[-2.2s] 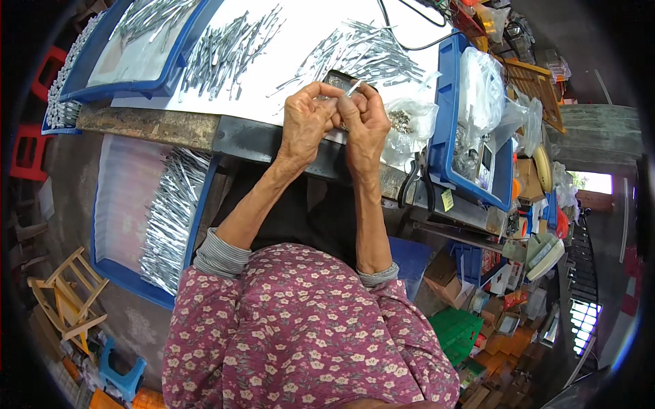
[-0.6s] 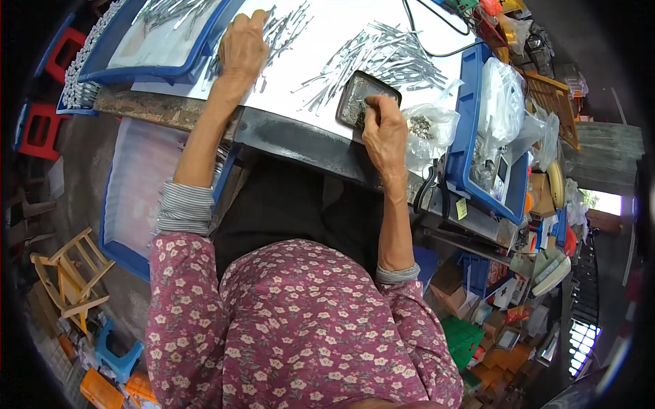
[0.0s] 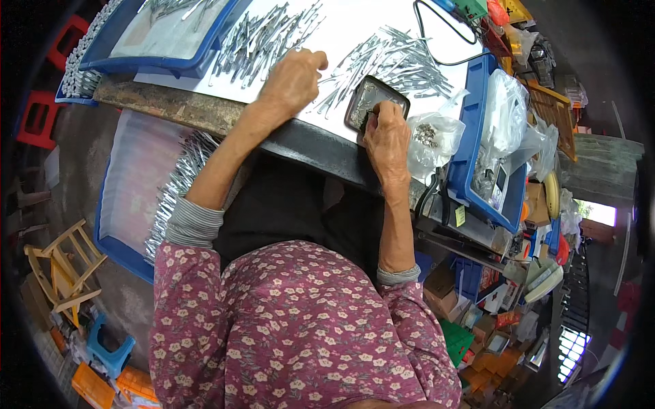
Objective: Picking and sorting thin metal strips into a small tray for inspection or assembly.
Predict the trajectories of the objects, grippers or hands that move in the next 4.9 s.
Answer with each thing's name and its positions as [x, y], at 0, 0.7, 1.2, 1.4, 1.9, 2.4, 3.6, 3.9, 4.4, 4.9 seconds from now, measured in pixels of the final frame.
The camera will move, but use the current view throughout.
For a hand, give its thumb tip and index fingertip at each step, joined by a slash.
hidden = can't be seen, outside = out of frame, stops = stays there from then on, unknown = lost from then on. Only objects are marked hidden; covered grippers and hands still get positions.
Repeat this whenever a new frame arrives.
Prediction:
thin silver metal strip: hidden hidden hidden [332, 66] [390, 88] [387, 96] [389, 95] [392, 99] stops
left hand: [310, 70]/[314, 67] [301, 82]/[303, 72] [309, 69]/[312, 65] [312, 70]/[316, 67] [372, 101]/[377, 94] [379, 103]/[383, 97] [382, 103]/[386, 100] [384, 107]/[386, 103] [383, 108]/[384, 103] [382, 113]/[383, 109]
right hand: [374, 116]/[380, 112] [379, 116]/[382, 111] [383, 112]/[383, 111] [382, 110]/[382, 106] [388, 108]/[390, 103] [391, 107]/[390, 106] [397, 110]/[394, 110] stops

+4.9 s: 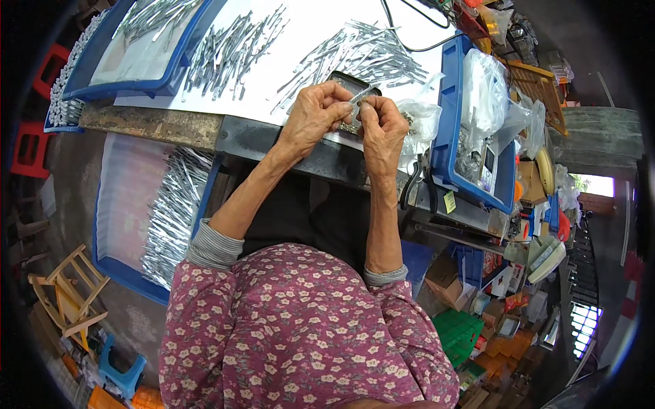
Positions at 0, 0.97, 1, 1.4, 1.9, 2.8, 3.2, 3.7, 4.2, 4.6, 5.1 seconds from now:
left hand: [353, 106]/[354, 102] [352, 112]/[351, 108] [351, 114]/[351, 112] [351, 112]/[352, 111] [349, 104]/[350, 102] [340, 109]/[345, 105] [347, 112]/[353, 109] stops
right hand: [364, 103]/[362, 104] [366, 108]/[362, 112] [366, 108]/[362, 112] [366, 107]/[363, 112] [375, 106]/[364, 103] [419, 122]/[417, 115] [401, 121]/[401, 119] [396, 118]/[401, 122] [393, 126]/[402, 124] [395, 122]/[402, 125] [399, 123]/[403, 124]

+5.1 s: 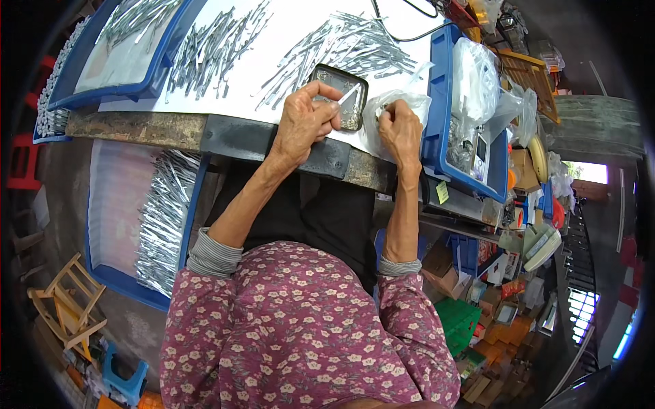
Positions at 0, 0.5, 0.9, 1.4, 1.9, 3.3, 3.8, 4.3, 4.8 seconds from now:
right hand: [389, 114]/[392, 115] [365, 108]/[367, 105] [359, 106]/[365, 98] [360, 105]/[370, 97] [361, 98]/[371, 90] [345, 92]/[352, 83] [349, 92]/[352, 85] [349, 92]/[352, 88] [363, 85]/[356, 83]

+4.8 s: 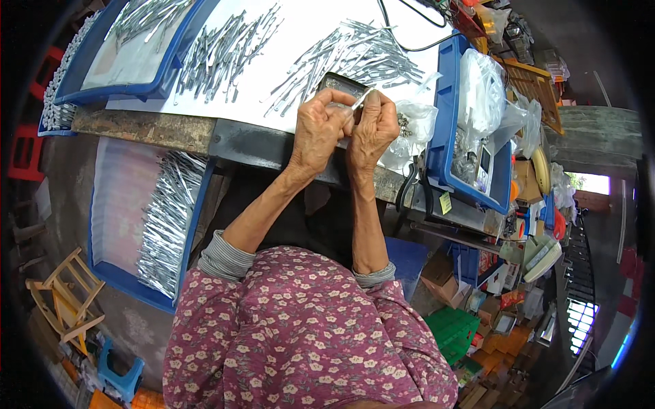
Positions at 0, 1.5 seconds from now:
right hand: [372, 95]/[364, 93] [358, 97]/[370, 85]

